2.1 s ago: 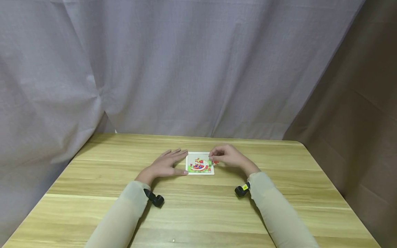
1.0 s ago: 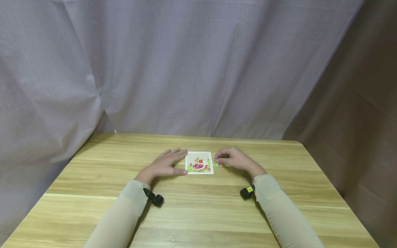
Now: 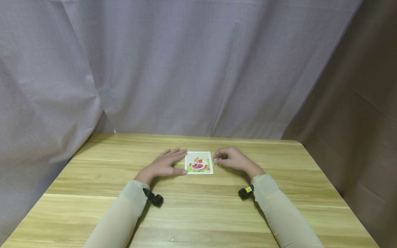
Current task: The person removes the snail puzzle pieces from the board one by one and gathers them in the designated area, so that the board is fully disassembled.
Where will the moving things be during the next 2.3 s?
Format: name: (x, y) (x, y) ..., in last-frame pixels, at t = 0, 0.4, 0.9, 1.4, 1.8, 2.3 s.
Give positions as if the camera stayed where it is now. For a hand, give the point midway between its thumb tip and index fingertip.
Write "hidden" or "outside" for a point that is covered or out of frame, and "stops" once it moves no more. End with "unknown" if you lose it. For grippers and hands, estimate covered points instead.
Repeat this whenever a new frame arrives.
right hand: (221, 160) (221, 160) (221, 160) (221, 159) (221, 160) (212, 158)

